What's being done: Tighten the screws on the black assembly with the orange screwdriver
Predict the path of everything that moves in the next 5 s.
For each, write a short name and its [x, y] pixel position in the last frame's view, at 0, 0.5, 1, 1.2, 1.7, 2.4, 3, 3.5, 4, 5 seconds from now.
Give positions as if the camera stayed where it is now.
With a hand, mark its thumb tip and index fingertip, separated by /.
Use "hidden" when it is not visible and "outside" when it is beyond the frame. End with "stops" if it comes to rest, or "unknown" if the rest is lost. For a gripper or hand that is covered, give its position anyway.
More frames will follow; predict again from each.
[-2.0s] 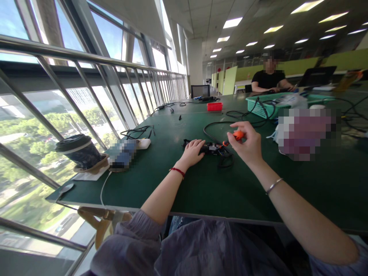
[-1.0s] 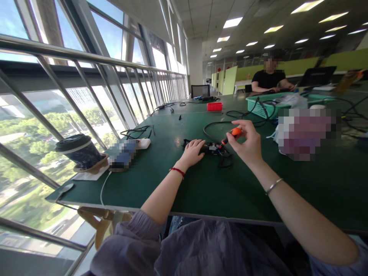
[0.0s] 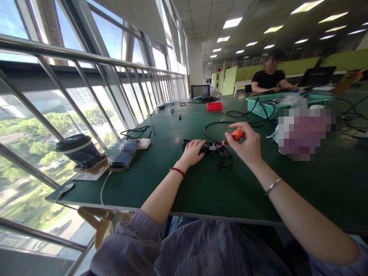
orange screwdriver: [234, 136] [233, 137] [232, 136] [235, 140] [233, 141] [214, 155] [216, 155] [221, 144] [236, 139] [231, 142]
black assembly with cable: [207, 148] [207, 148] [207, 148] [207, 148] [203, 149] [171, 146] [155, 144] [168, 136] [213, 147] [211, 146]
left hand: [203, 154]/[206, 141] [203, 154]/[206, 141] [203, 154]/[206, 141] [204, 153]/[206, 141] [204, 153]/[201, 148] [175, 146]/[171, 145] [152, 145]/[153, 139] [168, 139]/[168, 135] [210, 148]/[212, 141] [169, 145]/[176, 137]
right hand: [226, 135]/[229, 130] [226, 136]/[227, 132] [226, 137]/[228, 128] [226, 136]/[227, 137] [224, 137]/[223, 142] [208, 162]/[206, 156] [209, 162]/[207, 156] [217, 150]/[214, 144] [231, 143]/[230, 136] [227, 147]/[225, 141]

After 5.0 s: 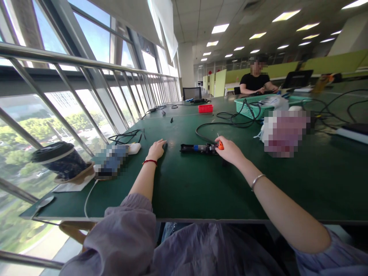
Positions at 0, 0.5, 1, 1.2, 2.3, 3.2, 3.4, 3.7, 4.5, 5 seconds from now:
left hand: [160, 149]/[168, 141] [150, 153]/[160, 149] [149, 153]/[154, 150] [153, 152]/[158, 149] [200, 160]/[201, 162] [201, 142]/[205, 142] [204, 146]/[208, 145] [204, 146]/[208, 146] [204, 146]/[208, 145] [196, 156]/[202, 154]
right hand: [217, 149]/[215, 143] [217, 149]/[215, 143] [216, 150]/[215, 143] [216, 150]/[215, 143] [216, 153]/[216, 145] [212, 154]/[212, 146] [211, 155]/[212, 146] [211, 155]/[212, 146] [213, 154]/[213, 146] [217, 144]/[219, 139]

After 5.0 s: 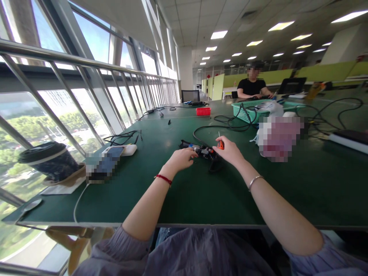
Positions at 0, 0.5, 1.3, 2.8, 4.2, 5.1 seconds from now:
orange screwdriver: [221, 143] [223, 141] [229, 137] [228, 138] [221, 138] [222, 141]
left hand: [192, 159]/[199, 157] [200, 159]/[203, 161] [207, 153]/[210, 151] [204, 156]/[204, 146] [202, 154]/[203, 147] [202, 155]/[201, 147]

